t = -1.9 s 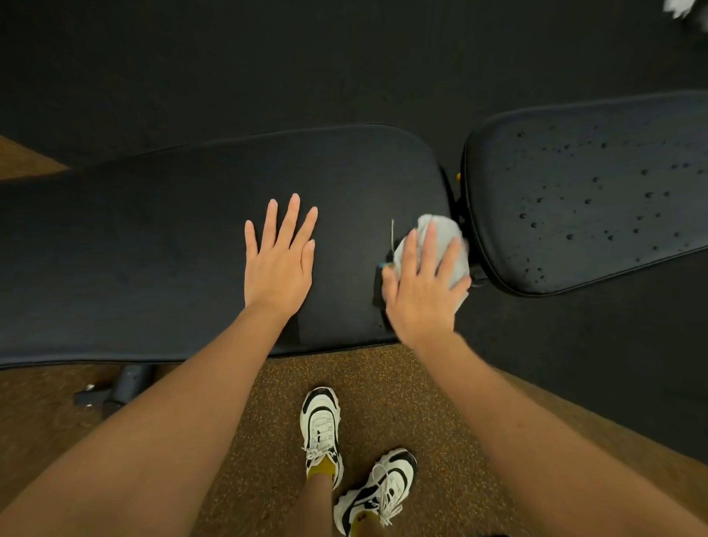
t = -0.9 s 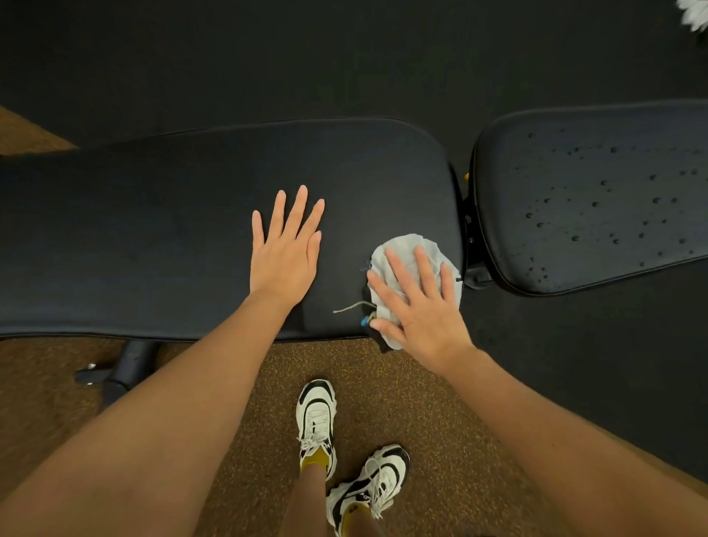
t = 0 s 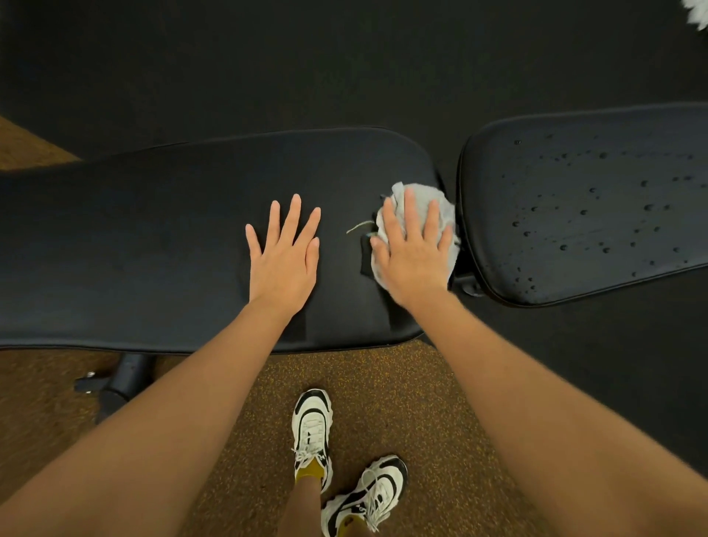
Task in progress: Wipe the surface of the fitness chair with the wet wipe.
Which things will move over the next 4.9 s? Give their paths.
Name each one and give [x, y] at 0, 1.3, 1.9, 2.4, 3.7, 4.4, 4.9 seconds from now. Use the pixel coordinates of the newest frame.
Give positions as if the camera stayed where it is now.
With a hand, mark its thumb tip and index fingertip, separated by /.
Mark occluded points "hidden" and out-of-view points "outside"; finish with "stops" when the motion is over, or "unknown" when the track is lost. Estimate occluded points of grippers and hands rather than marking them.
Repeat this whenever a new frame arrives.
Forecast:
round white wet wipe: [416, 235] [464, 247] [504, 193] [515, 193] [531, 158] [589, 153] [586, 156]
left hand: [311, 238]/[311, 206] [351, 226]/[342, 198] [528, 163]/[494, 146] [540, 181]/[515, 153] [563, 132]/[539, 107] [623, 136]/[605, 114] [619, 134]/[608, 108]
right hand: [375, 246]/[389, 211] [440, 263]/[410, 228] [564, 208]/[561, 169] [627, 200]/[618, 175] [653, 189]/[671, 142] [670, 183]/[681, 136] outside

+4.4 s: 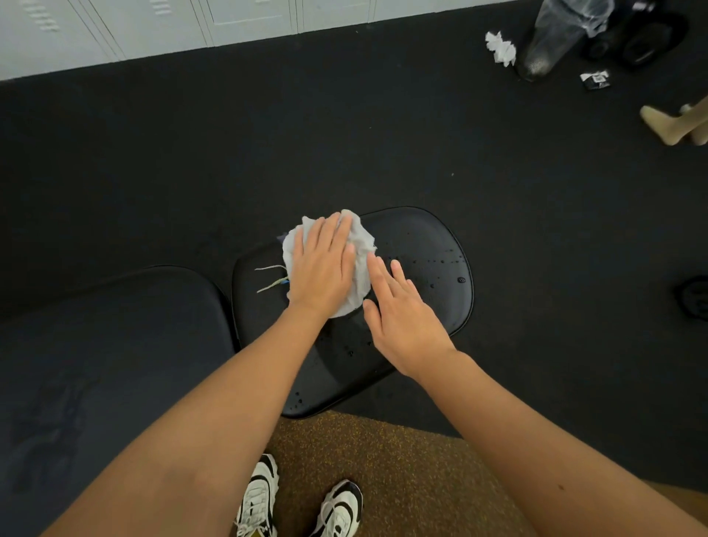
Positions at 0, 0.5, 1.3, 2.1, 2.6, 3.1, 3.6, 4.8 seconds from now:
round white wet wipe: [330, 264] [327, 267] [328, 275] [390, 242] [298, 263] [385, 247] [405, 250] [436, 275]
left hand: [343, 250]/[340, 224] [340, 249]/[338, 220] [342, 265]/[350, 233] [407, 214]/[407, 196] [309, 235]/[312, 220] [400, 232]/[403, 211] [425, 240]/[435, 215] [471, 283]/[464, 279]
right hand: [367, 297]/[371, 252] [400, 304]/[409, 249] [406, 298]/[419, 238] [425, 305]/[439, 244] [424, 306]/[441, 244] [431, 306]/[447, 246] [440, 328]/[452, 263] [471, 323]/[506, 270]

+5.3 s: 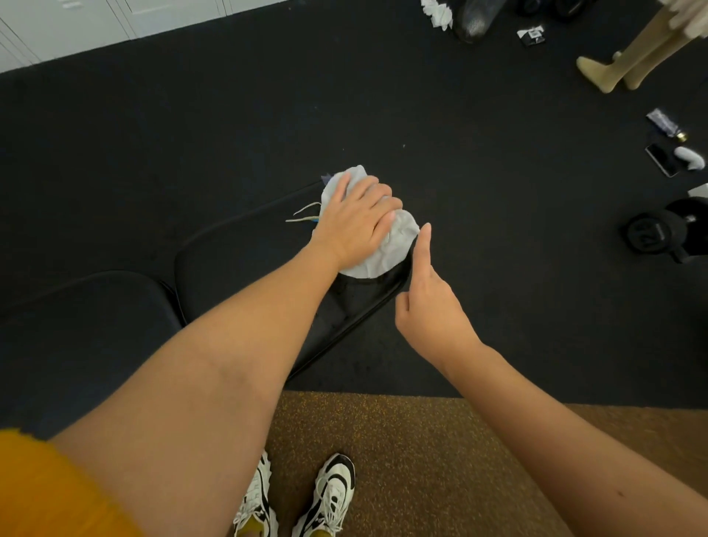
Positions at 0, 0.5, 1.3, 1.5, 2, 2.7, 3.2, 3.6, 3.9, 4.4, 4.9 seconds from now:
round white wet wipe: [368, 224] [364, 268] [327, 314] [358, 269] [362, 238] [367, 246] [358, 259] [303, 317] [344, 272] [314, 312] [278, 336]
left hand: [388, 212]/[390, 208] [383, 260]/[397, 233] [256, 248]/[262, 216] [255, 249]/[263, 216] [254, 248]/[263, 217] [253, 249]/[260, 215] [239, 270]/[242, 235] [234, 272]/[242, 238] [233, 269]/[243, 238] [211, 295]/[219, 263] [151, 347]/[123, 318]
right hand: [400, 289]/[422, 227] [400, 293]/[405, 265] [289, 312]/[318, 267] [317, 272]/[354, 231] [318, 236]/[363, 199] [323, 243]/[388, 218] [310, 250]/[376, 224] [251, 331]/[298, 278] [291, 278]/[341, 234] [275, 311]/[286, 274] [240, 341]/[238, 309]

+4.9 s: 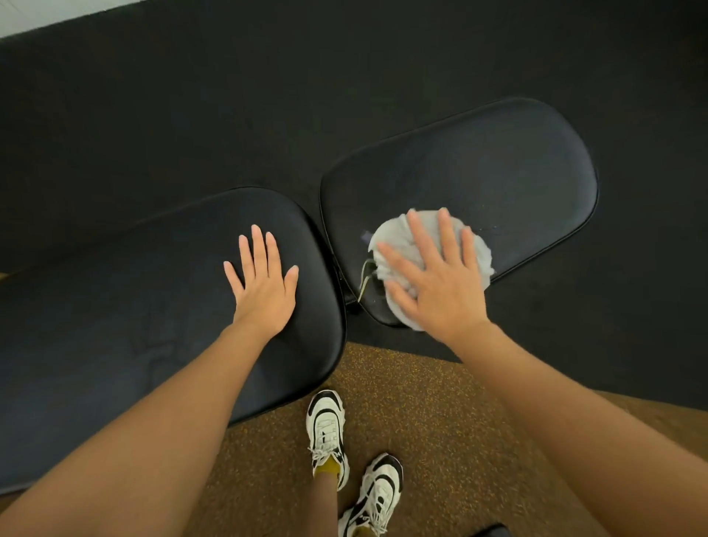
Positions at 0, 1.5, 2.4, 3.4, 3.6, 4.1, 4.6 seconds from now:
round white wet wipe: [430, 267] [445, 151] [497, 179] [495, 235] [520, 168] [403, 227] [422, 249]
left hand: [290, 266]/[264, 235] [292, 266]/[266, 234] [352, 209]/[333, 178] [348, 213]/[331, 181] [349, 212]/[332, 179] [299, 253]/[284, 221] [300, 271]/[282, 240]
right hand: [389, 267]/[387, 235] [406, 147]/[427, 128] [442, 185]/[456, 149] [449, 232]/[465, 192] [465, 169]/[484, 132] [362, 245]/[358, 209] [370, 268]/[376, 223]

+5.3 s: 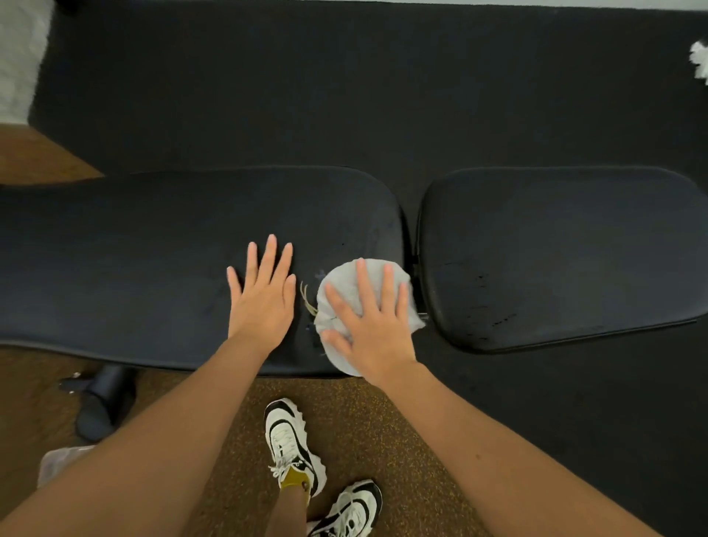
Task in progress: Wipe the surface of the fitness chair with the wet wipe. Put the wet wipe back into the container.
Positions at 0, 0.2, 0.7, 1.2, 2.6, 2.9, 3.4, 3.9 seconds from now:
round white wet wipe: [366, 314] [367, 273] [357, 227] [353, 248] [261, 284] [252, 309] [116, 349] outside
left hand: [288, 274]/[283, 241] [282, 271]/[281, 239] [281, 274]/[278, 238] [250, 267]/[250, 236] [246, 270]/[211, 233] [228, 307]/[205, 274] [69, 348]/[72, 327] outside
right hand: [326, 327]/[332, 281] [328, 278]/[333, 246] [319, 238]/[320, 208] [312, 247]/[320, 216] [279, 273]/[284, 236] [261, 302]/[258, 261] [118, 313]/[75, 295] outside

